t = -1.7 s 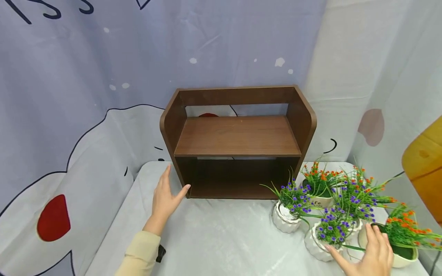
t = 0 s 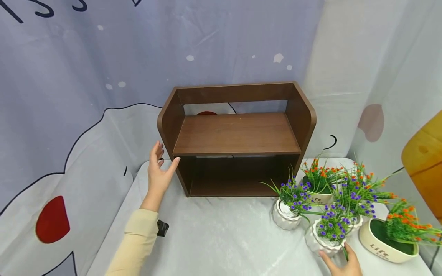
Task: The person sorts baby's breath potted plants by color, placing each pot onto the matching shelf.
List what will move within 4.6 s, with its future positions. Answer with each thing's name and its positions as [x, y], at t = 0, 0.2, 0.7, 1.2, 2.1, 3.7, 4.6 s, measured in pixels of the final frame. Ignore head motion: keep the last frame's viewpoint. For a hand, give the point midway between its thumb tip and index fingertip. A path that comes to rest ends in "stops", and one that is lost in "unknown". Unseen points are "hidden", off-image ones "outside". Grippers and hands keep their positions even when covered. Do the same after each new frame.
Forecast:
white ribbed pot with purple flowers: [329, 232] [329, 232] [329, 231] [329, 231] [329, 232] [317, 238] [291, 208]
right hand: [330, 246] [329, 244] [327, 236] [325, 235] [325, 238] [302, 242] [289, 218]

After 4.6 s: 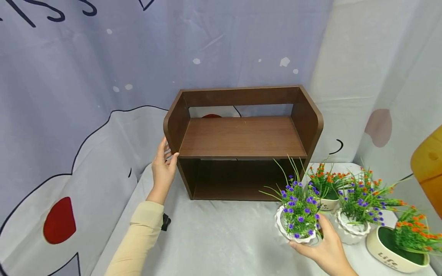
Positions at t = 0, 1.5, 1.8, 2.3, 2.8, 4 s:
white ribbed pot with purple flowers: [298, 213] [271, 162] [259, 151] [241, 140] [222, 132] hidden
right hand: [295, 223] [270, 171] [258, 160] [242, 148] [222, 140] unknown

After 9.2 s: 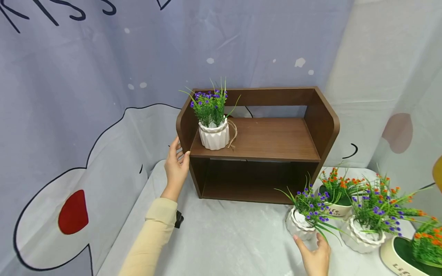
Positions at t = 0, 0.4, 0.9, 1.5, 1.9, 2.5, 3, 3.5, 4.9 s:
right hand: [304, 233] [301, 228] [301, 221] stops

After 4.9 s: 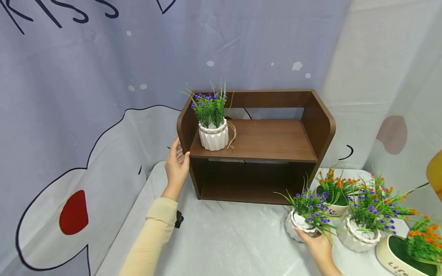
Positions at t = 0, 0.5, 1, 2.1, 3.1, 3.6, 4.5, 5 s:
white ribbed pot with purple flowers: [305, 216] [307, 215] [308, 211] [313, 190] [295, 154] [286, 135] [268, 120] [261, 117]
right hand: [302, 221] [304, 220] [305, 218] [311, 198] [293, 163] [282, 140] [266, 125] [258, 120]

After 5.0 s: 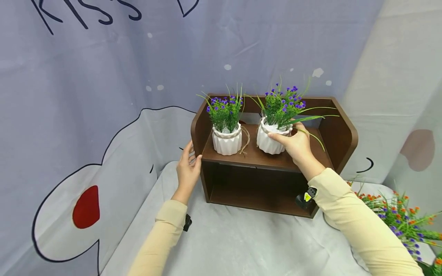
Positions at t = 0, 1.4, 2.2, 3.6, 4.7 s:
white ribbed pot with purple flowers: [277, 123] [268, 128] stops
right hand: [274, 126] [266, 133] [264, 132] [268, 132] [282, 147]

